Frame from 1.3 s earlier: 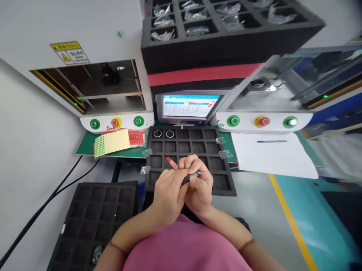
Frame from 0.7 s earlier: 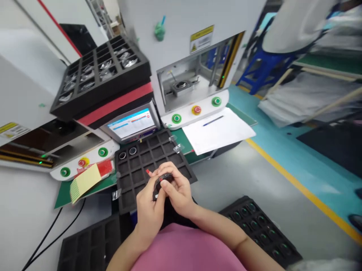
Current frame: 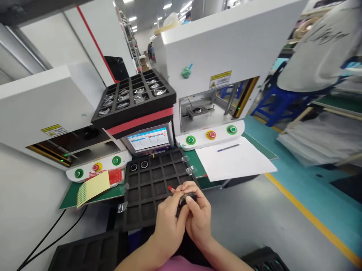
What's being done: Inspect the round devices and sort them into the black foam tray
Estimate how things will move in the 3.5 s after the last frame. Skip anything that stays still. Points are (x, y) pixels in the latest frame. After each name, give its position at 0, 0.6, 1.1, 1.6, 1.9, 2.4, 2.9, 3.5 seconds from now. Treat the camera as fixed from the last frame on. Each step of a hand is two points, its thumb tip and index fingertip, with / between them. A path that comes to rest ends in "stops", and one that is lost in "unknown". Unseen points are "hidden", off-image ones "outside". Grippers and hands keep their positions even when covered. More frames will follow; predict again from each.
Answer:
black round smartwatch: (186, 199) (167, 194) (166, 196) (174, 199) (167, 199) (170, 200) (159, 199) (150, 182)
small red sticker: (170, 188) (151, 187) (158, 187) (161, 185) (155, 184) (153, 187) (164, 190) (171, 195)
left hand: (183, 200)/(189, 192) (162, 195)/(167, 190) (164, 201)/(162, 193) (172, 200)/(176, 194) (169, 199)/(174, 195) (169, 200)/(175, 198) (160, 198)/(163, 195) (151, 184)/(149, 181)
right hand: (186, 194)/(184, 197) (162, 192)/(164, 195) (164, 191)/(167, 194) (173, 191)/(174, 196) (167, 194)/(164, 192) (167, 196)/(165, 194) (170, 192)/(172, 192) (170, 197)/(175, 182)

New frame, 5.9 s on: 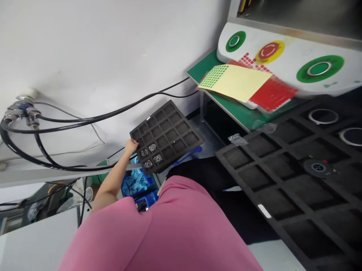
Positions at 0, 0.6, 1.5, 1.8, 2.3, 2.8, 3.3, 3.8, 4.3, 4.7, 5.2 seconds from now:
left hand: (140, 141)/(137, 142) (189, 121)/(189, 123) unknown

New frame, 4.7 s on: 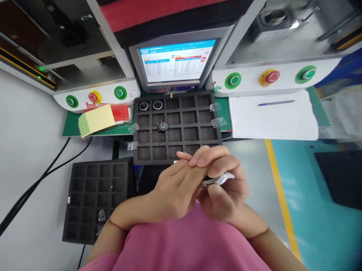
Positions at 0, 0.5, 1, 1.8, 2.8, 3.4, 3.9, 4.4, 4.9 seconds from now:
silver round smartwatch: (218, 179) (207, 173) (208, 187) (213, 194) (215, 198) (217, 206) (217, 205) (223, 209) (205, 176)
small red sticker: (205, 179) (202, 176) (190, 182) (195, 190) (202, 198) (195, 197) (196, 185) (203, 194) (196, 171)
left hand: (205, 183)/(217, 166) (205, 180)/(214, 171) (207, 195)/(218, 186) (210, 202)/(218, 188) (214, 208)/(226, 189) (210, 214)/(225, 201) (210, 200)/(217, 205) (221, 207)/(213, 222) (208, 185)/(213, 183)
right hand: (214, 184)/(212, 182) (201, 183)/(202, 172) (194, 195)/(199, 175) (192, 193)/(200, 191) (202, 200)/(214, 201) unknown

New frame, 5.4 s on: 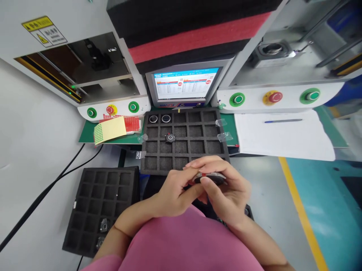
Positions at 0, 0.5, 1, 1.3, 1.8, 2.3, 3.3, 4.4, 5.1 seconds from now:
black round smartwatch: (170, 138) (170, 138) (170, 138) (170, 138) (170, 138) (170, 138) (191, 141) (216, 179) (198, 161)
silver round smartwatch: (209, 178) (209, 178) (208, 178) (211, 177) (216, 178) (203, 171) (197, 133) stops
left hand: (214, 188)/(210, 191) (213, 185)/(211, 187) (209, 184)/(209, 185) (209, 183)/(216, 173) (209, 183)/(219, 177) (202, 169)/(206, 169) (188, 146)/(187, 127) (219, 183)/(198, 180) (191, 161)/(185, 159)
right hand: (200, 177)/(199, 175) (203, 177)/(200, 173) (207, 181)/(202, 174) (208, 176)/(204, 171) (215, 176)/(208, 179) (198, 184)/(198, 155) (190, 142)/(186, 135) (207, 184)/(229, 170) (201, 157)/(208, 152)

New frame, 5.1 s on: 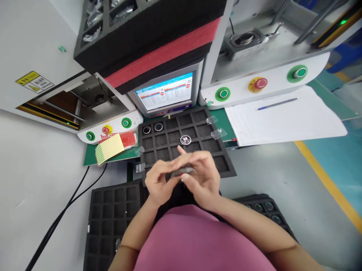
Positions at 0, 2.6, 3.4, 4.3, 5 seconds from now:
black round smartwatch: (183, 172) (168, 144) stops
black round smartwatch: (100, 99) (113, 119) (191, 175) (195, 187) (194, 194)
left hand: (179, 172)/(174, 170) (112, 119)/(119, 112) (193, 178)/(197, 170) (193, 191)/(203, 181) (191, 196)/(202, 187)
right hand: (186, 168)/(191, 161) (177, 130)/(179, 121) (200, 174)/(201, 175) (207, 187)/(209, 193) (206, 196)/(208, 205)

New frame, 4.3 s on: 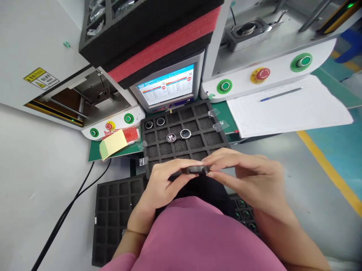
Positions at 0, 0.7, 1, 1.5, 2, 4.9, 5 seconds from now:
black round smartwatch: (196, 170) (195, 176) (193, 167) (163, 141) (179, 144) hidden hidden
black round smartwatch: (247, 29) (247, 29) (247, 29) (247, 29) (247, 29) (237, 29) (229, 67)
clear plastic film: (213, 113) (213, 113) (213, 113) (213, 113) (204, 125) hidden hidden
left hand: (195, 175)/(204, 164) (193, 180)/(203, 169) (192, 172)/(199, 161) (166, 141)/(165, 142) (172, 139)/(182, 145) unknown
right hand: (208, 169)/(210, 174) (207, 177)/(209, 182) (206, 167)/(203, 171) (219, 106)/(224, 106) (203, 120)/(213, 108) (244, 15)/(236, 26) (237, 51)/(224, 64)

